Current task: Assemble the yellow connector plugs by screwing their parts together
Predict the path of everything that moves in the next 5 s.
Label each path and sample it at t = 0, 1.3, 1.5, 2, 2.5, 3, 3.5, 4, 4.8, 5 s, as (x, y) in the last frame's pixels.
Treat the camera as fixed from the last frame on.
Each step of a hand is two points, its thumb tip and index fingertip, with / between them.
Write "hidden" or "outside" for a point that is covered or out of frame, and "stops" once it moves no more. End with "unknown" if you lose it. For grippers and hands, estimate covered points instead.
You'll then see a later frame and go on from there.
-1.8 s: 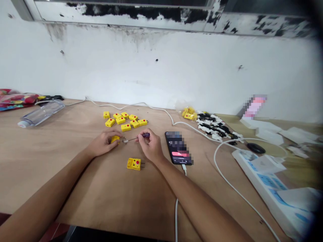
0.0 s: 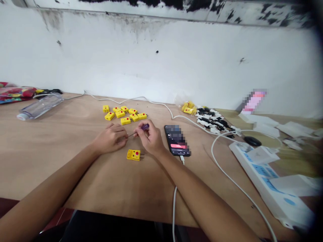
purple-handled screwdriver: (139, 130) (142, 133) (149, 135) (146, 138) (135, 135) (135, 134) hidden hidden hidden hidden
left hand: (126, 139)/(128, 139) (125, 139)/(129, 138) (129, 151)/(134, 147) (132, 158)/(138, 152) stops
right hand: (136, 129)/(138, 128) (140, 131)/(142, 129) (146, 133)/(146, 130) (140, 137)/(141, 135) (134, 134)/(131, 135) (136, 132)/(131, 133) (125, 134)/(131, 140) (130, 137)/(129, 140) (127, 135)/(132, 140) (131, 140)/(127, 142)

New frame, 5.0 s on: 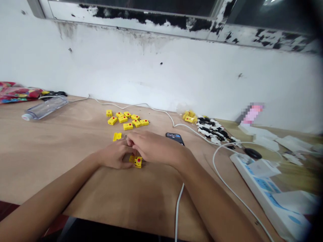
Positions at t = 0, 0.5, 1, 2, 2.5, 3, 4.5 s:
purple-handled screwdriver: hidden hidden hidden hidden hidden (142, 127) (133, 130)
left hand: (133, 164)/(139, 157) (133, 163)/(138, 158) (133, 164)/(138, 157) (133, 164)/(137, 157) (135, 165)/(138, 160) (122, 139)/(124, 138) (119, 136)/(122, 135)
right hand: (135, 145)/(131, 148) (135, 142)/(133, 145) (134, 142)/(135, 146) (137, 146)/(132, 146) (143, 145)/(136, 145) (141, 128)/(139, 130) (134, 130)/(130, 132)

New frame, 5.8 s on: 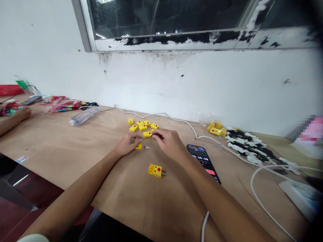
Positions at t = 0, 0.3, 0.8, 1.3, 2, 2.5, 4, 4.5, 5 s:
purple-handled screwdriver: (154, 136) (153, 135) (152, 134) (165, 138) (162, 150) (160, 153) hidden hidden hidden
left hand: (142, 140)/(143, 139) (142, 139)/(143, 139) (145, 142)/(147, 143) (149, 156)/(153, 153) (152, 175)/(157, 167) stops
right hand: (154, 135)/(150, 135) (154, 135)/(149, 135) (152, 135)/(148, 133) (162, 138)/(161, 138) (162, 154)/(161, 158) (161, 157)/(160, 160) (157, 156)/(162, 167) (158, 156)/(160, 162) (158, 157)/(160, 163)

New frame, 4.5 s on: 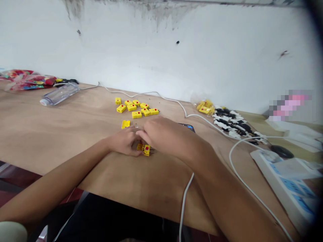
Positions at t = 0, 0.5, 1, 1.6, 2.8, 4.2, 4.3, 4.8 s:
right hand: (145, 134)/(148, 140) (145, 136)/(147, 141) (146, 139)/(141, 139) (148, 136)/(150, 143) unknown

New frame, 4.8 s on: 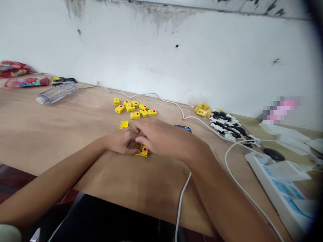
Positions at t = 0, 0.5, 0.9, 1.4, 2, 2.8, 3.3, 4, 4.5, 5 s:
purple-handled screwdriver: hidden hidden (156, 117) (151, 120) (144, 121) (152, 126) stops
small whitish grommet: hidden hidden (134, 128) (134, 128) (134, 128) (137, 130) (134, 133) (135, 134) (137, 145) (137, 147)
left hand: (138, 150)/(141, 147) (139, 151)/(143, 149) (126, 123)/(128, 119) (124, 131)/(130, 120) (123, 131)/(131, 119) (125, 124)/(129, 125) (132, 135)/(135, 135) (134, 138)/(138, 132) (137, 149)/(137, 146) (136, 150)/(136, 148)
right hand: (142, 137)/(139, 137) (147, 136)/(143, 141) (154, 117)/(149, 117) (153, 121)/(149, 122) (143, 125)/(139, 126) (140, 129)/(138, 132) (138, 132)/(136, 133) (135, 131)/(140, 131) (145, 126)/(147, 129) (149, 127)/(149, 129)

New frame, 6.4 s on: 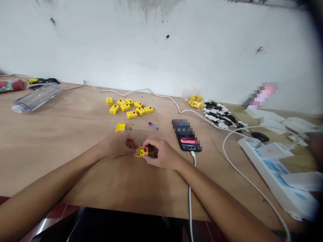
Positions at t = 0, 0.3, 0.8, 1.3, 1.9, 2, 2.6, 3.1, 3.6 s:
purple-handled screwdriver: (150, 124) (150, 124) (150, 124) (150, 124) (150, 124) (151, 125) (161, 120) (151, 123) (155, 122)
left hand: (136, 154)/(137, 153) (135, 153)/(137, 152) (133, 153)/(135, 152) (133, 153)/(136, 153) (133, 143)/(131, 138) (126, 126)/(124, 125) (119, 121)/(121, 118) (122, 131)/(130, 129) (122, 130)/(129, 131)
right hand: (146, 156)/(144, 152) (146, 156)/(144, 151) (146, 157)/(144, 152) (146, 156)/(144, 151) (147, 150)/(146, 139) (153, 131)/(153, 126) (158, 120)/(158, 118) (149, 121)/(149, 121) (152, 122)/(152, 121)

